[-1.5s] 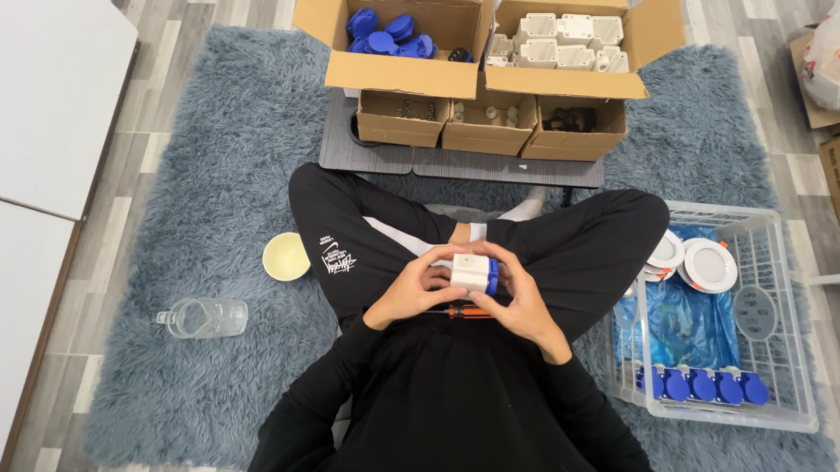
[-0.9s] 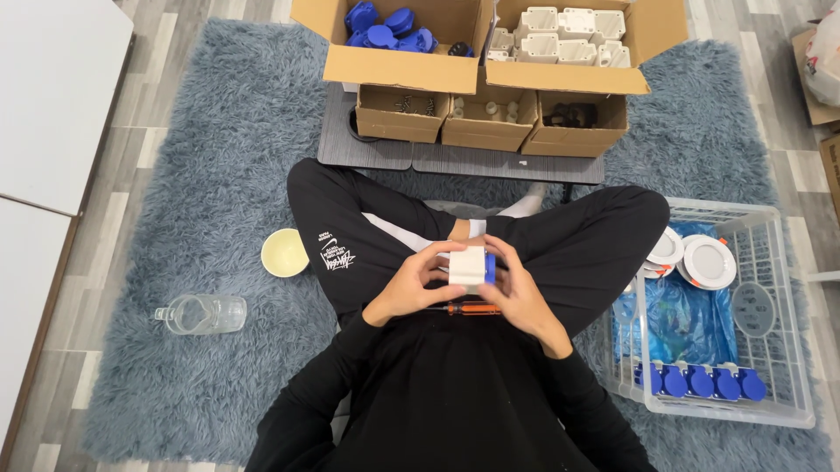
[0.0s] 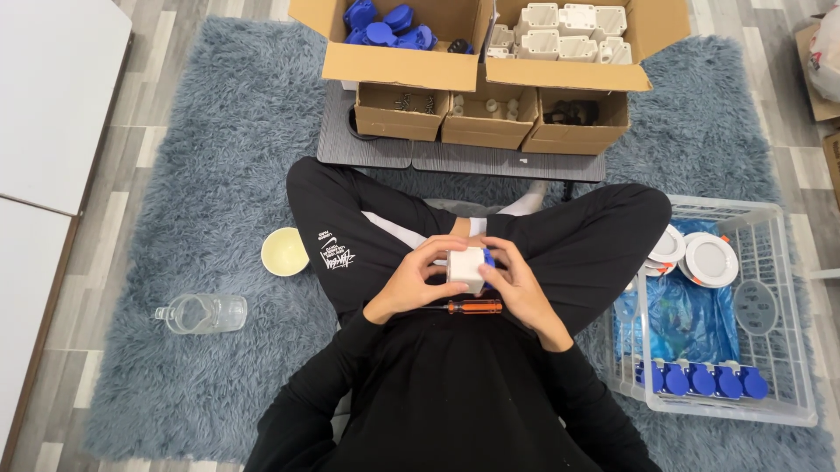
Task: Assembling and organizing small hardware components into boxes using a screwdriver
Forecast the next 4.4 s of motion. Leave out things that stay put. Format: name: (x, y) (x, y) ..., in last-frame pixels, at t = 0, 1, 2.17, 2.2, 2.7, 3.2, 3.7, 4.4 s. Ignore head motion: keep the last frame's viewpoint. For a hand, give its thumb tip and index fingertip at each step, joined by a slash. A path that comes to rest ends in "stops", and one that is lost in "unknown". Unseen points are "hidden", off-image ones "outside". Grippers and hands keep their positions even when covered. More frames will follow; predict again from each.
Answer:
right hand: (478, 266)/(481, 237) (473, 279)/(479, 239) (473, 281)/(479, 238) (477, 274)/(481, 238) (461, 293)/(475, 243) (459, 303)/(475, 241) (463, 298)/(472, 252) (468, 295)/(475, 253)

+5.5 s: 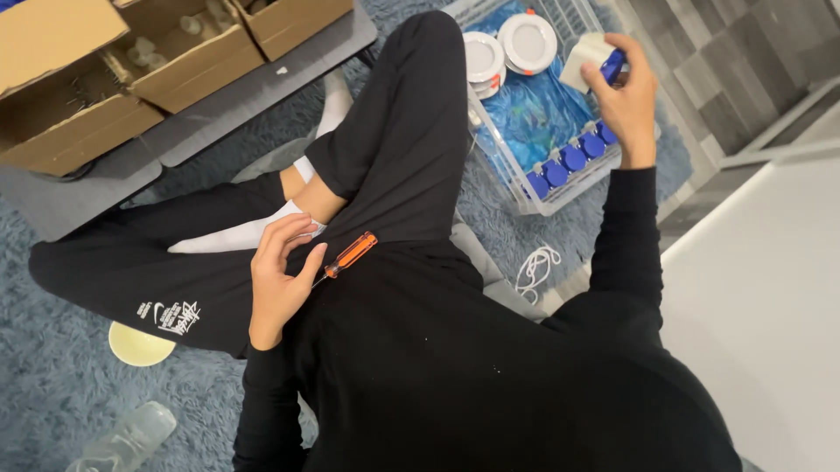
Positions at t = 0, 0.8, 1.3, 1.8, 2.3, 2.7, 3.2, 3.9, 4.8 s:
assembled white socket with blue cap: (593, 63) (524, 160) (515, 168) stops
blue socket cap with black core: hidden hidden hidden hidden hidden hidden outside (204, 133) (199, 127)
left hand: (324, 249)/(311, 221) (328, 251)/(321, 233) (246, 226)/(230, 204) outside (74, 23)/outside (62, 42)/(23, 30) outside (192, 139)/(204, 106) (207, 144)/(208, 101)
right hand: (587, 72)/(605, 39) (519, 170)/(517, 147) (539, 166)/(523, 140) (428, 32)/(429, 6) (391, 39)/(403, 29) (387, 13)/(394, 4) outside outside/(295, 5) (313, 9)/(305, 4)

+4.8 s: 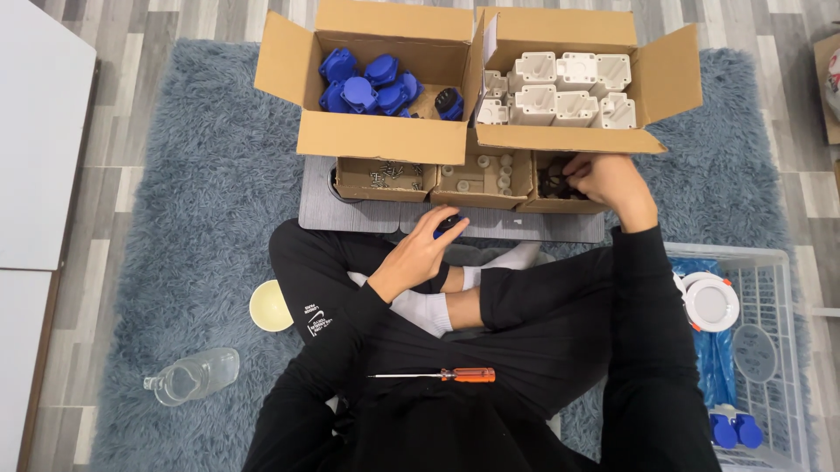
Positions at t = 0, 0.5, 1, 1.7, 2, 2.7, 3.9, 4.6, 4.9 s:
black rubber gasket: (562, 177) (573, 180) (505, 216) (479, 233) (475, 235) (462, 221) stops
left hand: (442, 238)/(468, 218) (455, 245)/(472, 223) (475, 245)/(487, 225) (459, 245)/(468, 241) (463, 246)/(469, 245) (448, 228)/(453, 228) (451, 230)/(453, 230) (465, 248)/(450, 215) (464, 249)/(448, 213)
right hand: (574, 184)/(569, 174) (589, 184)/(580, 167) (526, 215)/(526, 200) (491, 243)/(486, 224) (483, 248)/(481, 243) (479, 232)/(474, 231) (475, 231)/(472, 231) (475, 237)/(471, 238) (472, 237)/(469, 237)

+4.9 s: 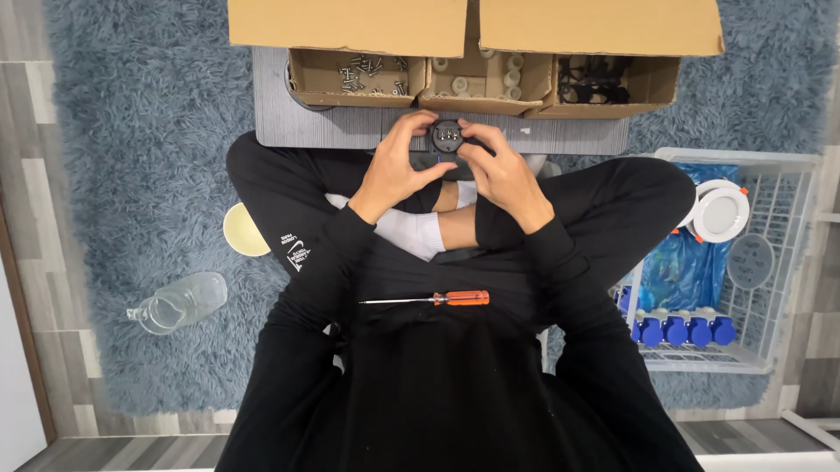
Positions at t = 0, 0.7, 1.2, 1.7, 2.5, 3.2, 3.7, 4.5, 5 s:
blue socket cap with black core: (446, 138) (446, 138) (426, 149) (414, 147) (445, 184) (433, 178) (407, 169) stops
black rubber gasket: (446, 135) (446, 136) (428, 146) (419, 147) hidden hidden hidden hidden hidden
white plastic socket housing: outside outside outside (569, 39) (457, 187) (446, 179) (423, 161) stops
left hand: (453, 163)/(432, 118) (449, 168)/(431, 117) (434, 175)/(418, 124) (423, 174)/(398, 123) (454, 216)/(451, 166) (450, 187)/(448, 134) (432, 165)/(426, 121) (443, 182)/(430, 124) (416, 161)/(409, 127)
right hand: (462, 149)/(459, 148) (487, 120)/(491, 123) outside (623, 19)/(572, 6) (446, 216)/(455, 157) (442, 201)/(446, 149) (466, 96)/(470, 78) (457, 91)/(467, 70) (488, 97)/(479, 80)

